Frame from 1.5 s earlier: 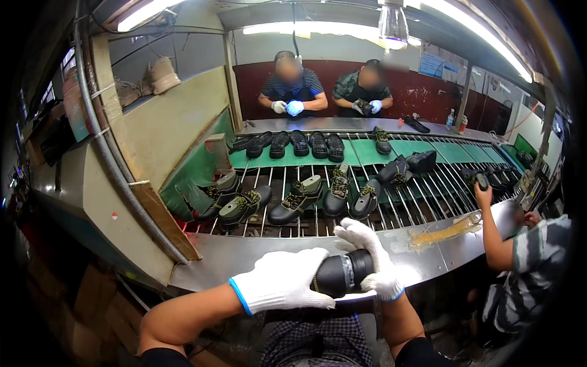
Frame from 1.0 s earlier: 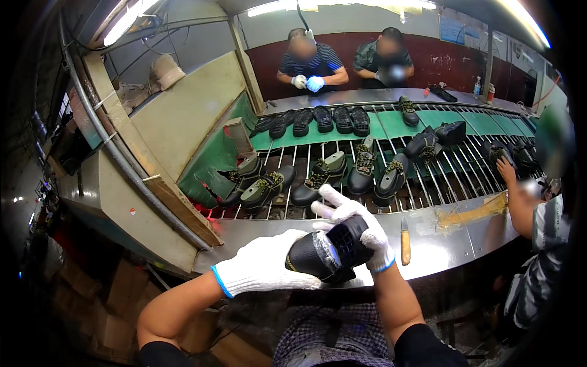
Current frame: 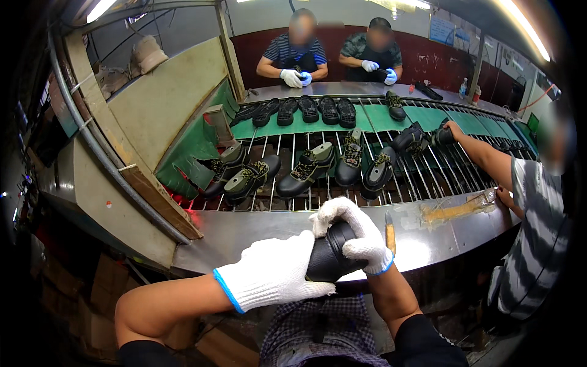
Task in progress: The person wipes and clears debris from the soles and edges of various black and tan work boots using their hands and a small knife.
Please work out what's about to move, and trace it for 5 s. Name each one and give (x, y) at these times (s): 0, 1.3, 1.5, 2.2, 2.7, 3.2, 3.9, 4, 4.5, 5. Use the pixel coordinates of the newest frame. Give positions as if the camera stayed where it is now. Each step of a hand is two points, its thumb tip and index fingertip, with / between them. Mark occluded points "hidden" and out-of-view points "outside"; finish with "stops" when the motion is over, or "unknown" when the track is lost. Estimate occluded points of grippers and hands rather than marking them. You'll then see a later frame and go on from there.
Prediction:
black work shoe with yellow laces: (330, 254) (334, 308) (332, 304) (326, 254) (298, 222) (283, 221) (302, 251) (304, 250) (292, 253) (278, 252)
small wooden-handled knife: (390, 235) (390, 235) (390, 235) (390, 235) (390, 235) (344, 250) (288, 262) (271, 261) (262, 263) (383, 237)
left hand: (329, 290)/(298, 250) (340, 351)/(353, 346) (339, 350)/(352, 345) (318, 287)/(310, 243) (300, 221)/(302, 170) (271, 209)/(250, 175) (268, 277)/(255, 232) (268, 276)/(256, 233) (264, 275)/(250, 238) (258, 275)/(232, 236)
right hand: (345, 251)/(323, 216) (356, 340)/(363, 318) (353, 331)/(362, 315) (362, 221)/(337, 210) (310, 178)/(301, 170) (337, 225)/(343, 201) (310, 276)/(303, 253) (290, 277)/(288, 256) (285, 282)/(265, 268) (387, 257)/(386, 242)

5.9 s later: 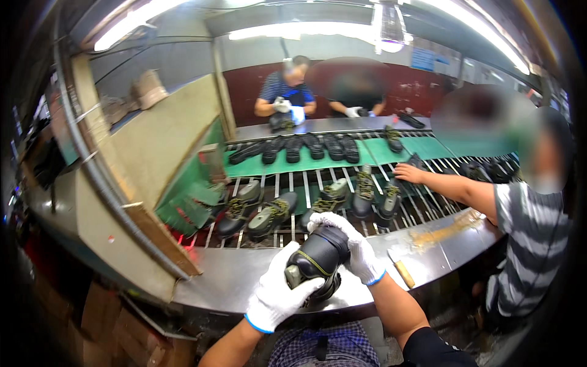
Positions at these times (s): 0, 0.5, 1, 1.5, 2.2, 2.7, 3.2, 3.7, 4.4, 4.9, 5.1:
black work shoe with yellow laces: (317, 261) (353, 298) (352, 298) (385, 286) (399, 157) stops
black rubber sole: (313, 146) (313, 146) (313, 146) (313, 146) (313, 146) (313, 146) (303, 153) (281, 150) (252, 147) (224, 160) (250, 255)
black rubber sole: (272, 150) (272, 150) (272, 150) (272, 150) (272, 150) (272, 150) (272, 150) (272, 150) (272, 150) (243, 190) (244, 280)
left hand: (319, 283)/(291, 246) (359, 311)/(360, 269) (347, 310)/(352, 281) (357, 312)/(362, 283) (252, 287)/(241, 279) (246, 293)/(236, 284) (248, 294)/(237, 285) (242, 295)/(232, 284) (238, 295)/(228, 284) (237, 287)/(226, 276) (258, 307)/(238, 284)
right hand: (338, 241)/(321, 217) (396, 270)/(389, 263) (381, 275)/(376, 268) (428, 281)/(404, 271) (349, 190)/(350, 176) (315, 175)/(317, 158) (300, 166)/(298, 156) (282, 128)/(279, 123) (242, 166)/(244, 164) (247, 187)/(249, 184) (269, 306)/(259, 299)

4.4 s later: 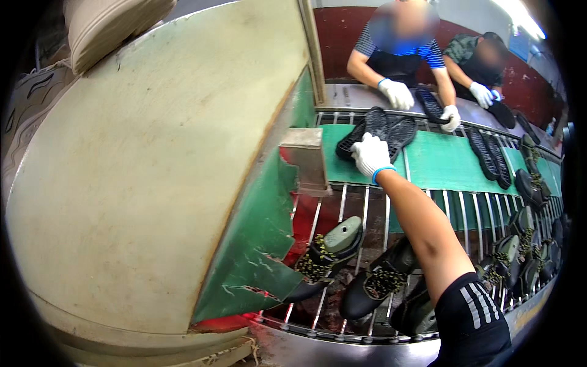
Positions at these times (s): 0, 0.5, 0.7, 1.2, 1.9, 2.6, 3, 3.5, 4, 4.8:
black work shoe with yellow laces: (487, 281) (487, 281) (487, 281) (487, 281) (475, 261) outside outside outside outside hidden
black rubber sole: (376, 127) (461, 291) outside outside outside outside outside outside hidden hidden
black rubber sole: (400, 134) (419, 284) outside outside outside stops
right hand: (354, 154)/(356, 151) (460, 327)/(465, 319) outside outside (474, 254)/(492, 248) unknown

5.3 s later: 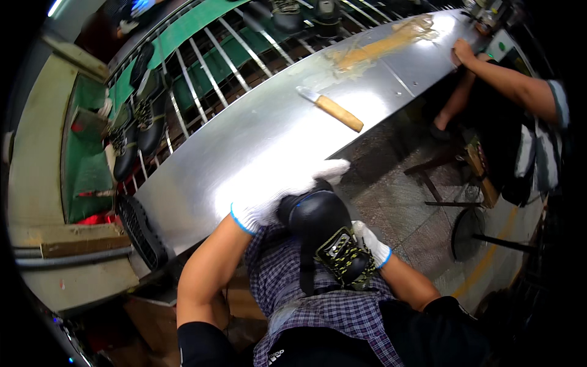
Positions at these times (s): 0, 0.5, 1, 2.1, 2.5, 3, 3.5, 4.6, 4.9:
black work shoe with yellow laces: (330, 237) (303, 224) (319, 246) (312, 243) (311, 244) (280, 260) (263, 282) (260, 263) (268, 275)
black rubber sole: (295, 202) (255, 187) (260, 253) (250, 235) (249, 238) hidden hidden (248, 225) hidden
left hand: (309, 182)/(339, 165) (296, 245)/(250, 152) (300, 253)/(276, 217) (289, 241)/(280, 190) (293, 251)/(269, 207) (249, 242)/(252, 229) (209, 233)/(223, 215) (233, 196)/(237, 200) (262, 214)/(255, 213)
right hand: (351, 221)/(330, 228) (336, 201)/(302, 211) (312, 226)/(284, 175) (313, 231)/(291, 178) (312, 223)/(294, 171) (280, 251)/(238, 168) (227, 256)/(203, 199) (281, 246)/(280, 211) (288, 256)/(283, 217)

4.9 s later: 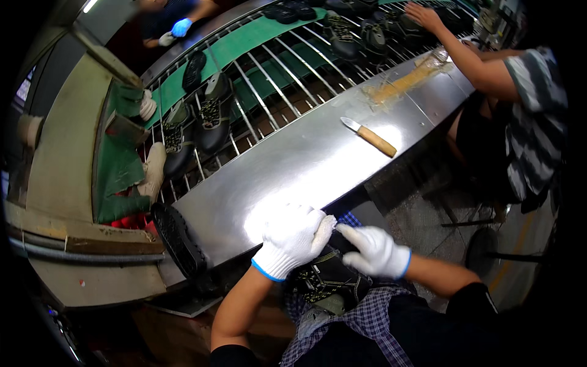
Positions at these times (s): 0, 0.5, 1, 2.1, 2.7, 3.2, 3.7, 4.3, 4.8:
black work shoe with yellow laces: (326, 275) (324, 282) (316, 273) (342, 253) (332, 267) (265, 239) (240, 232) (252, 217) (267, 212)
black rubber sole: hidden hidden hidden (328, 226) (325, 236) (252, 222) (259, 201) (259, 191) (275, 192)
left hand: (328, 218)/(319, 219) (335, 237)/(318, 222) (305, 223)/(298, 210) (324, 271)/(306, 245) (312, 298)/(318, 266) (267, 273)/(226, 238) (258, 266)/(217, 207) (280, 257)/(228, 206) (292, 248)/(240, 203)
right hand: (343, 259)/(341, 223) (360, 268)/(346, 238) (357, 289)/(345, 260) (360, 161)/(352, 184) (343, 194)/(333, 205) (350, 172)/(342, 190) (268, 225)/(220, 187) (256, 213)/(203, 166) (275, 208)/(238, 179)

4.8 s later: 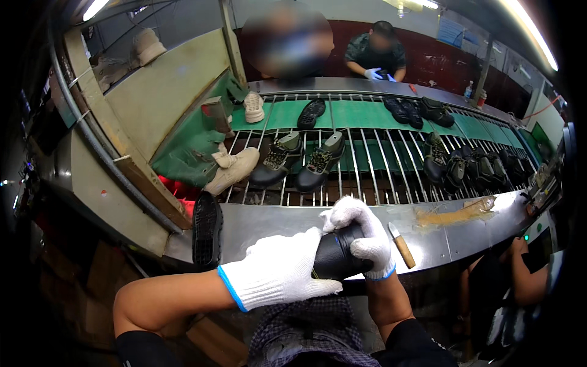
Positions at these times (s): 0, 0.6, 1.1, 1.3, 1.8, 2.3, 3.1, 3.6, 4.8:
black work shoe with yellow laces: (339, 254) (388, 242) (367, 295) (380, 295) (319, 217) (317, 207) (297, 204) (354, 132) (354, 132)
black work shoe with yellow laces: (320, 162) (320, 162) (320, 162) (320, 162) (320, 162) (320, 162) (320, 162) (320, 162) (305, 226)
black rubber sole: (352, 244) (359, 259) (356, 294) (358, 292) (331, 221) (322, 239) hidden hidden hidden
left hand: (337, 288)/(312, 239) (355, 321)/(359, 285) (339, 362)/(356, 358) (340, 360)/(356, 355) (313, 228)/(310, 171) (303, 214)/(294, 165) (282, 214)/(272, 176) (303, 218)/(295, 198) (303, 232)/(321, 222)
right hand: (353, 253)/(333, 222) (382, 281)/(378, 263) (362, 339)/(370, 324) (356, 312)/(367, 319) (326, 183)/(317, 176) (301, 175)/(301, 163) (327, 236)/(329, 221) (350, 189)/(345, 186) (324, 214)/(305, 225)

